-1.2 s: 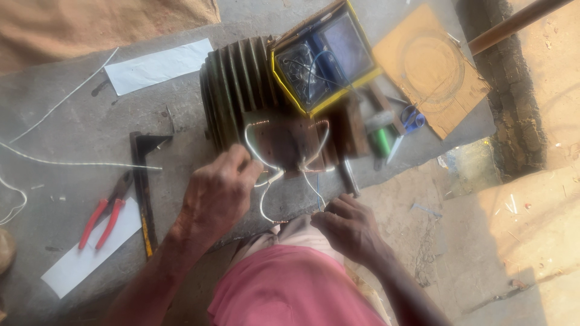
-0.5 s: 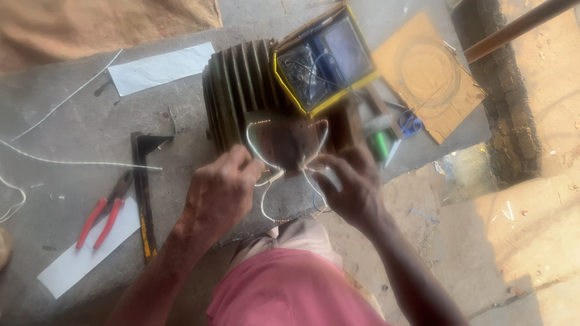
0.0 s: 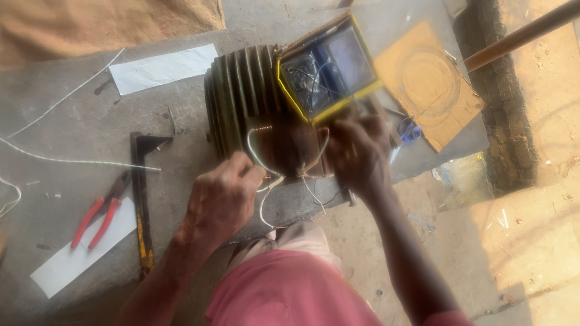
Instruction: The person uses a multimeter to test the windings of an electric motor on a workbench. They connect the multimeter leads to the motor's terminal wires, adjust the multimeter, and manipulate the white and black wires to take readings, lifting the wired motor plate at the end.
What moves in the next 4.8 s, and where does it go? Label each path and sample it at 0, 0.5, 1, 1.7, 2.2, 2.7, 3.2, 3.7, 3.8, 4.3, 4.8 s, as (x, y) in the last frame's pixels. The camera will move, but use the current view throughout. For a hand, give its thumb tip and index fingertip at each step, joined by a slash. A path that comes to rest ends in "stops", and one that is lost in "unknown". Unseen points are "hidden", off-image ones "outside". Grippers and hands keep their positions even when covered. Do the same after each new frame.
thin black multimeter test lead: (330, 134) (326, 134) (321, 217) (298, 188) (291, 188) stops
thin multimeter test lead: (259, 175) (259, 174) (258, 177) (257, 179) (255, 178) (244, 215) (247, 205) stops
left hand: (253, 174)/(257, 173) (256, 174)/(258, 173) (256, 176)/(257, 177) (254, 181)/(255, 179) (256, 180)/(253, 179) (246, 218)/(246, 212) (250, 195)/(253, 194) (243, 197)/(250, 190) stops
right hand: (330, 139)/(331, 132) (327, 129)/(333, 127) (321, 221)/(317, 222) (305, 196)/(299, 190) (299, 190)/(291, 184) (299, 196)/(293, 188) (303, 196)/(295, 184) (300, 199)/(291, 184) stops

